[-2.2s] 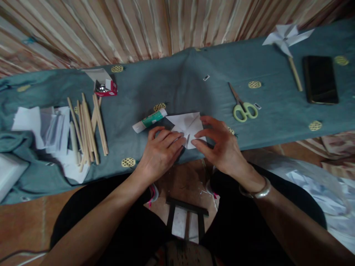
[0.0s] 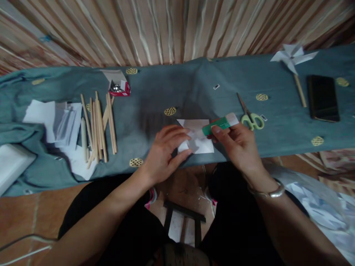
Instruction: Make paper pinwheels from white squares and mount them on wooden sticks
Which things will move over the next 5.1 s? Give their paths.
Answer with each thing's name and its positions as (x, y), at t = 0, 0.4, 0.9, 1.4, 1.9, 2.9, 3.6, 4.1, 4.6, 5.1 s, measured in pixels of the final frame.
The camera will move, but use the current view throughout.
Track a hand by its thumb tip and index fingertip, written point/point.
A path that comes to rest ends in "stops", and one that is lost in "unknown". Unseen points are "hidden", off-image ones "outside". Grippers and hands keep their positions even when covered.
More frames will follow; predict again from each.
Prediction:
white folded paper pinwheel: (197, 137) (194, 135) (192, 135) (190, 134) (190, 134) (195, 138) (194, 130) stops
green and white glue stick: (218, 126) (209, 130) (203, 127) (199, 129) (201, 130) (218, 118) (218, 129) (212, 132) (202, 135) (199, 138)
white glue stick cap: (185, 145) (189, 157) (189, 157) (190, 157) (190, 156) (190, 156) (186, 140) (187, 140) (185, 141) (182, 143)
left hand: (191, 151)/(192, 141) (194, 163)/(196, 152) (193, 161)/(195, 155) (192, 160)/(195, 155) (192, 159)/(194, 155) (193, 159)/(194, 153) (197, 146)/(196, 134) (198, 147)/(196, 133) (193, 146)/(192, 133) (188, 147)/(188, 136)
right hand: (213, 127)/(213, 128) (199, 137)/(204, 130) (193, 135)/(201, 132) (190, 138)/(197, 132) (192, 140)/(197, 134) (212, 118)/(213, 124) (219, 128)/(216, 130) (213, 132)/(212, 132) (200, 138)/(206, 139) (197, 139)/(198, 139)

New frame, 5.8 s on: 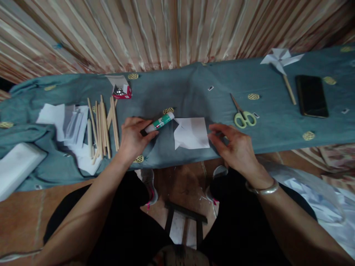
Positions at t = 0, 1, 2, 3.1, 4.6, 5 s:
left hand: (158, 132)/(154, 123) (192, 150)/(194, 143) (190, 160)/(195, 152) (191, 161)/(195, 153) (193, 159)/(196, 151) (182, 150)/(188, 146)
right hand: (211, 136)/(207, 128) (199, 149)/(197, 151) (199, 147)/(195, 146) (198, 146)/(192, 143) (202, 142)/(193, 138) (213, 140)/(204, 133)

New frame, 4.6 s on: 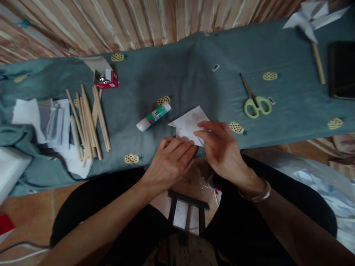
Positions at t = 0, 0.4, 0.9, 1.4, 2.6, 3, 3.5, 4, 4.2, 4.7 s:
white folded paper pinwheel: (191, 126) (193, 125) (190, 125) (190, 124) (184, 133) (181, 132) (181, 131) (180, 130) stops
left hand: (193, 158)/(197, 148) (180, 148)/(187, 143) (188, 148)/(192, 141) (192, 145)/(192, 147) (183, 158)/(187, 157) (183, 160)/(188, 155) (185, 159)/(192, 151) (186, 158)/(192, 151) (186, 158)/(192, 151) (186, 157)/(190, 153)
right hand: (204, 139)/(193, 134) (217, 136)/(206, 128) (209, 148)/(198, 134) (204, 151)/(198, 138) (197, 145)/(194, 147) (193, 141)/(192, 141) (194, 140)/(192, 140) (193, 140)/(186, 140) (192, 143)/(184, 141) (189, 142)/(180, 143)

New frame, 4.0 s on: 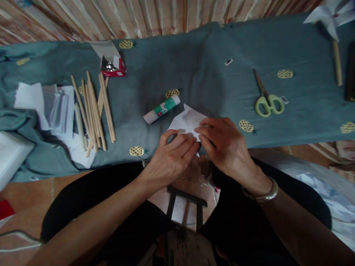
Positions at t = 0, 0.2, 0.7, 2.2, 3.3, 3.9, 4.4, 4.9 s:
white folded paper pinwheel: (189, 124) (189, 123) (187, 122) (212, 130) (207, 128) (207, 127) (207, 125) (207, 124)
left hand: (193, 153)/(200, 146) (194, 153)/(199, 146) (194, 152)/(197, 148) (202, 145)/(210, 142) (200, 149)/(211, 146) (200, 149)/(214, 143) stops
right hand: (202, 136)/(194, 135) (200, 138)/(191, 136) (197, 137)/(188, 138) (225, 148)/(218, 147) (215, 133)/(213, 136) stops

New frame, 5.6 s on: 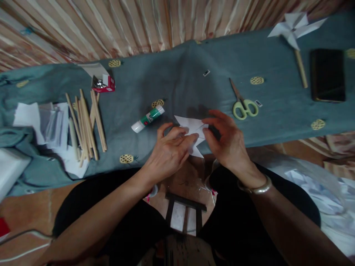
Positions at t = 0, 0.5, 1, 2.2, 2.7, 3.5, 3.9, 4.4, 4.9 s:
white folded paper pinwheel: (192, 132) (194, 137) (189, 140) (192, 134) (192, 135) (193, 133) (193, 133) stops
left hand: (189, 147)/(198, 137) (188, 138)/(193, 131) (177, 145)/(177, 122) (183, 142)/(191, 129) (181, 139)/(191, 123) (183, 139)/(192, 126) (186, 140)/(197, 128) (188, 141)/(199, 132) (191, 139)/(195, 129)
right hand: (206, 130)/(201, 123) (207, 127)/(202, 124) (209, 138)/(198, 133) (203, 141)/(202, 145) (203, 141)/(203, 145) (202, 139)/(202, 143) (203, 139)/(201, 142) (202, 139)/(202, 142) (210, 135)/(210, 142)

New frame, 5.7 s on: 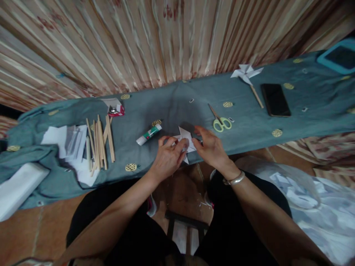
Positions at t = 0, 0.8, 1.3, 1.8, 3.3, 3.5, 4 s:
white folded paper pinwheel: (186, 143) (185, 141) (183, 140) (183, 142) (174, 137) (173, 138) (170, 136)
left hand: (185, 150)/(188, 143) (182, 145)/(185, 136) (179, 143)/(182, 131) (180, 145)/(184, 133) (175, 142)/(177, 138) (176, 141)/(176, 137) (172, 138)/(172, 136)
right hand: (194, 139)/(192, 127) (190, 138)/(191, 128) (191, 135)/(191, 128) (185, 142)/(188, 129) (179, 141)/(181, 125) (178, 143)/(179, 126) (179, 144)/(180, 126)

